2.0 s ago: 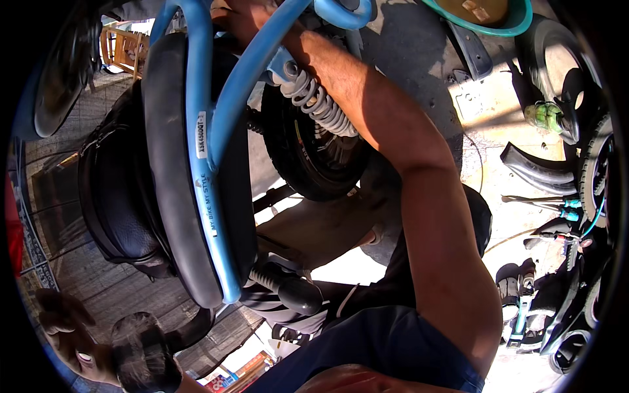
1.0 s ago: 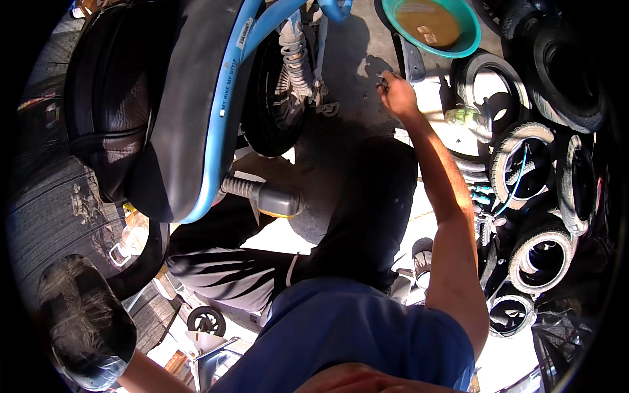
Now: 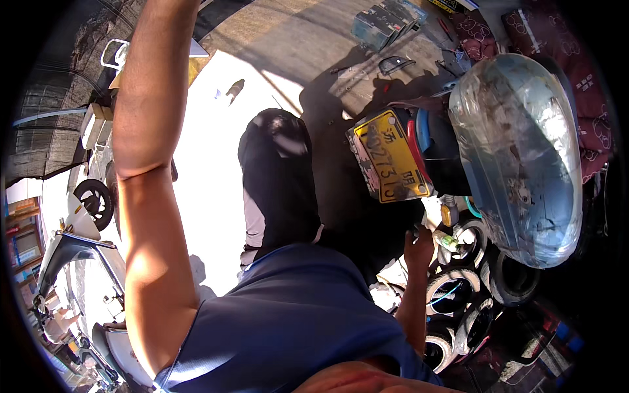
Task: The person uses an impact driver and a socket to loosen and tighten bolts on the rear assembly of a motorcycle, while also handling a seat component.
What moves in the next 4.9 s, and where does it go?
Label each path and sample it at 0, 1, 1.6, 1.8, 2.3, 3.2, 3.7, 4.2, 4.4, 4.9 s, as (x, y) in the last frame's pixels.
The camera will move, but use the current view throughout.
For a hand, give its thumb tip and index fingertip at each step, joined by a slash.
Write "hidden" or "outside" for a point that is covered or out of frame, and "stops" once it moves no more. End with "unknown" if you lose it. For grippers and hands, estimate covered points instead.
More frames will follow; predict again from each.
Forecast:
left hand: outside (325, 83)/(320, 77) outside/(327, 6) outside outside unknown
right hand: (406, 231)/(414, 223) (319, 191)/(330, 190) outside unknown

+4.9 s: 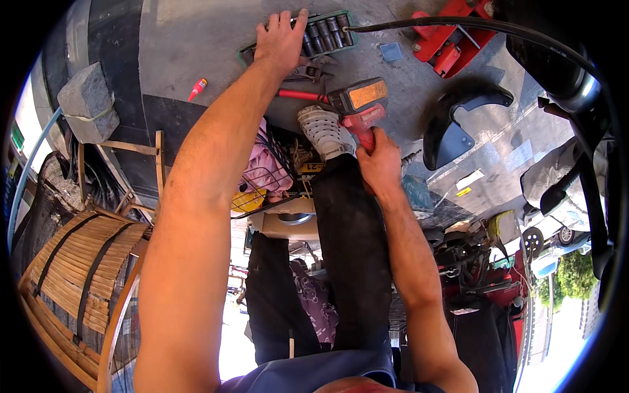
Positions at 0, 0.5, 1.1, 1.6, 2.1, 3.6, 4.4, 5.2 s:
red cordless impact driver: (364, 123) (370, 112) (373, 208) (275, 303) (253, 297) (249, 337) (231, 352) (232, 340)
green tray of sockets: (310, 37) (322, 41) (221, 142) (271, 258) (248, 249) (248, 327) (226, 346) (225, 338)
dark screwdriver bit adapter: hidden hidden hidden hidden hidden (267, 347) (222, 353) (216, 341)
left hand: (305, 53)/(304, 10) (309, 61)/(298, 35) (237, 143)/(238, 112) (283, 267)/(286, 250) (270, 276)/(270, 264) (250, 327)/(249, 318) (231, 342)/(228, 336) (232, 335)/(230, 329)
right hand: (361, 147)/(371, 136) (360, 130)/(373, 124) (369, 218)/(378, 209) (281, 304)/(294, 290) (265, 324)/(259, 314) outside (193, 334)/(188, 321) (212, 336)/(212, 332)

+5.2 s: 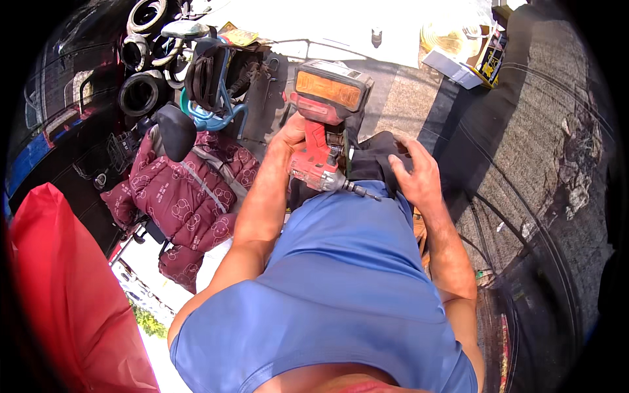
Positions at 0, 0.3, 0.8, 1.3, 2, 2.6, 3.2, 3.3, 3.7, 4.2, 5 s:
red cordless impact driver: (319, 133) (294, 61) (306, 54) (284, 49) (274, 44) (272, 39) (320, 52) (320, 48) (323, 38) (309, 54) (309, 54)
green tray of sockets: (344, 149) (277, 49) (301, 60) (321, 58) (303, 61) stops
dark screwdriver bit adapter: (363, 192) (342, 141) (319, 90) (305, 63) (289, 52) hidden hidden hidden hidden hidden hidden
left hand: (325, 117)/(335, 107) (304, 60)/(306, 50) (308, 58)/(311, 59) (325, 53)/(322, 60) (297, 53)/(286, 48) (272, 81)/(273, 86) (308, 89)/(305, 90) (298, 88)/(294, 90) (295, 81)/(289, 83) (280, 85)/(278, 88) (255, 81)/(258, 78)
right hand: (391, 163)/(397, 142) (310, 102)/(317, 59) (315, 69)/(322, 63) (292, 30)/(292, 36) (281, 23)/(279, 29) (292, 35)/(283, 29) (333, 43)/(322, 41) (334, 39)/(323, 36) (338, 31)/(326, 24) (305, 45)/(302, 40) (278, 77)/(279, 78)

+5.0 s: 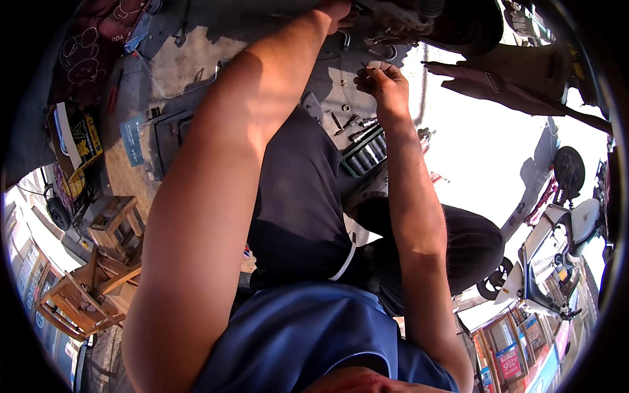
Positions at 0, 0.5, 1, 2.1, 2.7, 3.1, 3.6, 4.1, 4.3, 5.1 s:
small metal bolt: (365, 66) (375, 80) (352, 64) hidden hidden hidden hidden hidden hidden hidden
left hand: (355, 5)/(359, 11) outside outside outside outside outside outside outside outside outside
right hand: (373, 67)/(370, 67) (380, 85)/(379, 82) (355, 69)/(352, 68) (348, 2)/outside outside (340, 2)/outside outside (335, 1)/outside (332, 5)/(332, 5) (418, 127)/(423, 123)

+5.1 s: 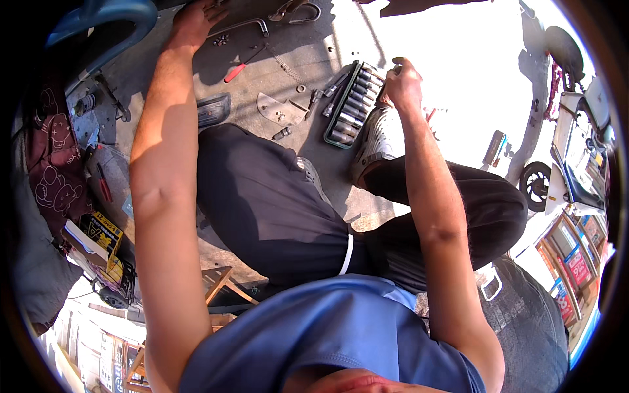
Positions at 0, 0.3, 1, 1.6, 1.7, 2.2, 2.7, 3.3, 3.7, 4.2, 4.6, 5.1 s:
red cordless impact driver: (395, 93) (399, 92) (493, 207) (543, 234) (538, 238) (526, 208) (519, 220) (517, 213) (517, 218) (516, 213) (457, 148) (288, 91)
slim metal driver bit: (313, 101) (313, 101) (308, 79) (302, 52) (299, 54) hidden hidden (277, 16) (267, 8) stops
left hand: outside (235, 41)/(236, 38) (319, 104)/(318, 89) (278, 62)/(277, 50) (286, 66)/(282, 57) (325, 108)/(317, 103) (334, 94)/(327, 87) (277, 27)/(276, 28) (264, 17)/(264, 22) (264, 14)/(269, 17) (268, 7)/(274, 14) (273, 2)/(281, 11)
right hand: (382, 72)/(387, 64) (405, 107)/(414, 82) (472, 214)/(480, 198) (501, 227)/(530, 195) (502, 230)/(530, 198) (503, 218)/(523, 193) (500, 229)/(518, 206) (495, 220)/(512, 195) (494, 218)/(510, 192) (489, 211)/(502, 184) (405, 126)/(415, 97) (288, 90)/(298, 54)

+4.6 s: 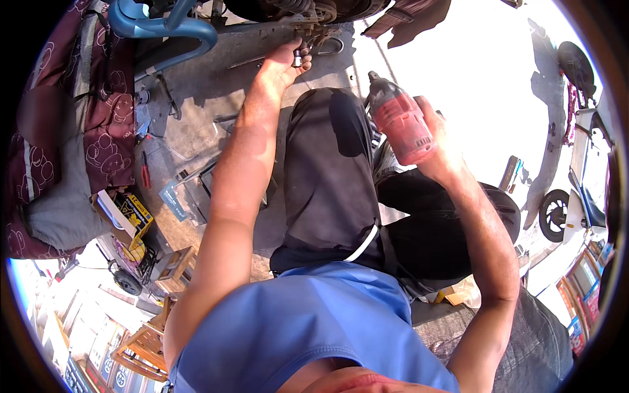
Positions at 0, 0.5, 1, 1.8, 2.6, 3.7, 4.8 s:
red cordless impact driver: (401, 123) (311, 103) (301, 102) (302, 99) (403, 95) hidden outside
slim metal driver bit: (299, 42) (301, 45) (301, 46) (300, 44) (288, 64) hidden outside
chrome socket: (297, 59) (300, 60) (299, 60) (300, 58) (320, 67) hidden outside
left hand: (301, 41)/(305, 46) (304, 37)/(310, 44) (306, 38)/(309, 44) (303, 36)/(308, 39) (294, 53)/(315, 46) unknown
right hand: (398, 133)/(407, 111) (314, 108)/(322, 80) (306, 100)/(314, 85) (312, 94)/(315, 91) (405, 124)/(399, 85) unknown

